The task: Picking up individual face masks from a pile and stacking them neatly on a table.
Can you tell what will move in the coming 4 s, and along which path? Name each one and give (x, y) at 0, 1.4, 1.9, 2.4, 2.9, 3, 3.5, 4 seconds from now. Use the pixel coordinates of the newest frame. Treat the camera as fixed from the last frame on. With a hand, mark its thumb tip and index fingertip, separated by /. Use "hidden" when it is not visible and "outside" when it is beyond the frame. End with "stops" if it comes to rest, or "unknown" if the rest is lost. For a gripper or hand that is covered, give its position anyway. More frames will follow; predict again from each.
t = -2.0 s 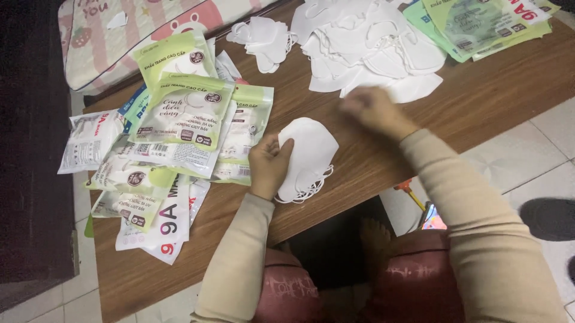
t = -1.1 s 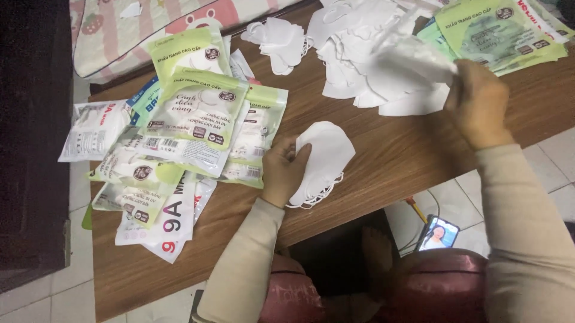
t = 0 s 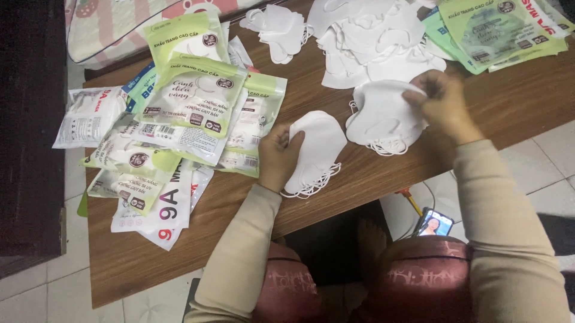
white face mask: hidden (384, 118) (386, 115) (384, 131) (327, 150) (326, 152) (299, 137) (318, 132)
left hand: (300, 132)/(301, 126) (304, 133)/(305, 131) (299, 133)/(290, 116) (298, 133)/(298, 126) (312, 134)/(312, 129) (312, 135)/(311, 130) (284, 127)/(277, 123) (298, 131)/(296, 129)
right hand: (403, 93)/(409, 86) (399, 113)/(409, 95) (405, 104)/(413, 82) (404, 111)/(394, 100) (339, 130)/(336, 127) (335, 131)/(331, 126) (339, 135)/(341, 131) (361, 133)/(362, 126)

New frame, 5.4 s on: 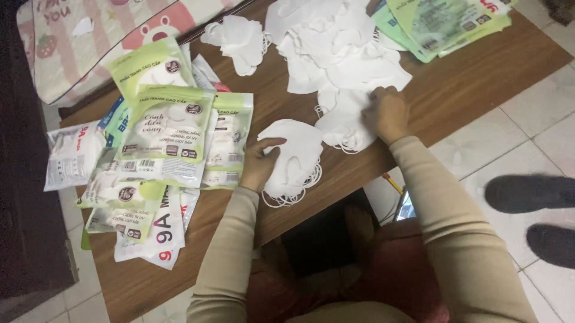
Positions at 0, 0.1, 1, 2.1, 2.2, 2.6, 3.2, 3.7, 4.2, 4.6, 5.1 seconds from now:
white face mask: (349, 117) (346, 117) (263, 159) (263, 159) hidden hidden hidden hidden hidden hidden hidden
white face mask: hidden hidden (340, 117) (307, 142) (300, 145) (292, 151) (290, 154) (285, 158) stops
white face mask: hidden hidden hidden hidden hidden (294, 129) (294, 129) (294, 129) (309, 131) (319, 127) (316, 125)
left hand: (277, 150)/(283, 140) (277, 150)/(283, 141) (274, 143)/(277, 150) (264, 139)/(272, 145) (263, 138)/(274, 137) (263, 140)/(272, 138) (259, 140)/(270, 139) (259, 148)/(256, 129) (264, 149)/(269, 137) stops
right hand: (368, 114)/(374, 97) (366, 111)/(370, 99) (350, 114)/(353, 99) (324, 120)/(318, 121) (319, 124)/(314, 127) (307, 128)/(301, 128) (302, 130)/(298, 129) (355, 115)/(371, 97) (364, 111)/(372, 94) (360, 113)/(366, 103) (344, 110)/(356, 88)

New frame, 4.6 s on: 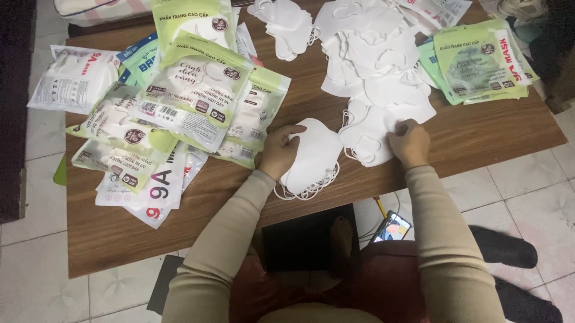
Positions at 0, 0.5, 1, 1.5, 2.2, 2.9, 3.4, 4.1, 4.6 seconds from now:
white face mask: (371, 135) (372, 131) (325, 155) (311, 155) (311, 155) hidden hidden hidden hidden
white face mask: hidden hidden (380, 119) (372, 134) (374, 130) (315, 155) stops
left hand: (296, 140)/(303, 130) (296, 138)/(302, 130) (296, 118)/(299, 125) (297, 134)/(297, 129) (293, 126)/(295, 123) (300, 129)/(302, 128) stops
right hand: (391, 134)/(398, 126) (384, 126)/(399, 110) (343, 135)/(339, 126) (384, 127)/(401, 113) (397, 104)/(395, 100) (352, 121)/(352, 117) (383, 132)/(396, 125) (387, 131)/(395, 124) (390, 130)/(396, 124)

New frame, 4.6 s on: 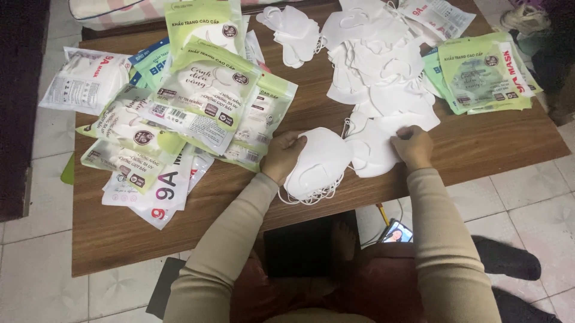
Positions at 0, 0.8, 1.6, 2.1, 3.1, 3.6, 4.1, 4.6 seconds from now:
loose bunch of white face masks: (372, 143) (372, 143) (372, 143) (372, 143) (369, 146) (390, 161) (386, 141) (385, 142)
white face mask: (374, 146) (339, 163) (318, 161) (318, 161) hidden hidden hidden hidden
white face mask: hidden hidden (370, 145) (368, 139) (319, 161) stops
left hand: (304, 134)/(306, 134) (304, 133)/(307, 134) (309, 136)/(305, 134) (303, 137)/(302, 133) (305, 144)/(313, 136) stops
right hand: (395, 138)/(401, 132) (352, 136)/(349, 130) (392, 139)/(383, 120) (379, 126)/(377, 118) (380, 142)/(398, 129) (412, 151)/(400, 138) (399, 143)/(416, 124) (398, 142)/(418, 127)

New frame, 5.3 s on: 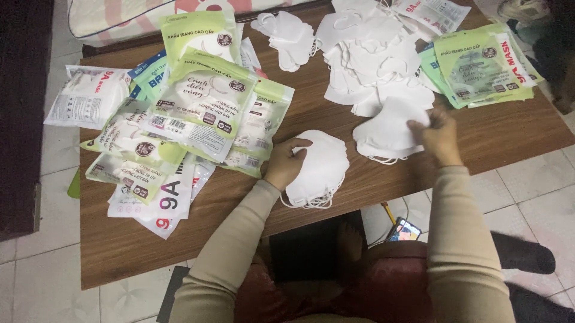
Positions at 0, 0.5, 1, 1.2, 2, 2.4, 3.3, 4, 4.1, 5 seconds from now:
white face mask: (393, 127) (321, 166) (319, 164) (319, 164) hidden hidden hidden hidden hidden hidden
white face mask: hidden (398, 138) (387, 139) (386, 138) (320, 164) (314, 161) (314, 161) hidden hidden hidden
white face mask: hidden hidden (420, 112) (420, 112) (420, 112) (405, 130) (398, 148) (325, 162) (325, 162) hidden
white face mask: hidden hidden hidden hidden hidden hidden hidden (399, 117) (398, 116) (327, 158)
left hand: (301, 152)/(309, 145) (315, 143)/(309, 146) (304, 137)/(300, 136) (303, 139)/(303, 139) (300, 136)/(310, 141) (298, 138)/(303, 137) (297, 142)/(300, 145) (310, 141)/(312, 139) (309, 142)/(310, 139) (311, 139)/(315, 141)
right hand: (407, 122)/(415, 119) (331, 154)/(332, 144) (402, 140)/(417, 127) (399, 139)/(414, 130) (337, 150)/(339, 135) (389, 131)/(411, 120) (386, 128)/(377, 119) (405, 130)/(403, 119) (406, 129)/(404, 119) (340, 131)/(337, 131)

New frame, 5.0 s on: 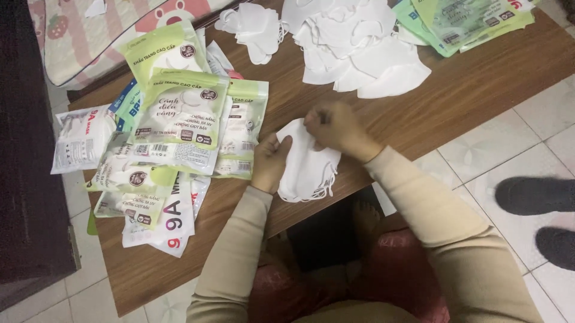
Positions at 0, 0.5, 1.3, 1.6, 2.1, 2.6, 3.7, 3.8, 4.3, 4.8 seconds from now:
stack of white face masks: (308, 168) (308, 168) (328, 119) (300, 123) stops
white face mask: (305, 153) (274, 135) (278, 141) (289, 149) (288, 149) hidden hidden hidden hidden hidden
white face mask: hidden hidden (353, 114) (360, 116) (356, 111) (301, 143) hidden hidden hidden hidden
white face mask: hidden hidden hidden hidden hidden (356, 99) (301, 146) (297, 151) (295, 151) hidden
white face mask: hidden hidden hidden hidden hidden hidden (351, 97) (351, 97) (353, 110) (307, 130)
left hand: (286, 136)/(292, 137) (258, 129)/(240, 127) (262, 133)/(256, 122) (272, 140)/(256, 116) (273, 137)/(274, 128) (276, 132)/(283, 130) (261, 127)/(270, 123) (275, 136)/(274, 127) (275, 140)/(277, 129) (272, 127)/(273, 125)
right hand: (307, 124)/(306, 124) (308, 114)/(305, 105) (343, 125)/(333, 108) (364, 104)/(388, 83) (370, 82)/(376, 76) (317, 115)/(322, 108) (322, 124)/(319, 124) (320, 128)/(318, 127) (364, 103)/(382, 75) (323, 106)/(329, 108)

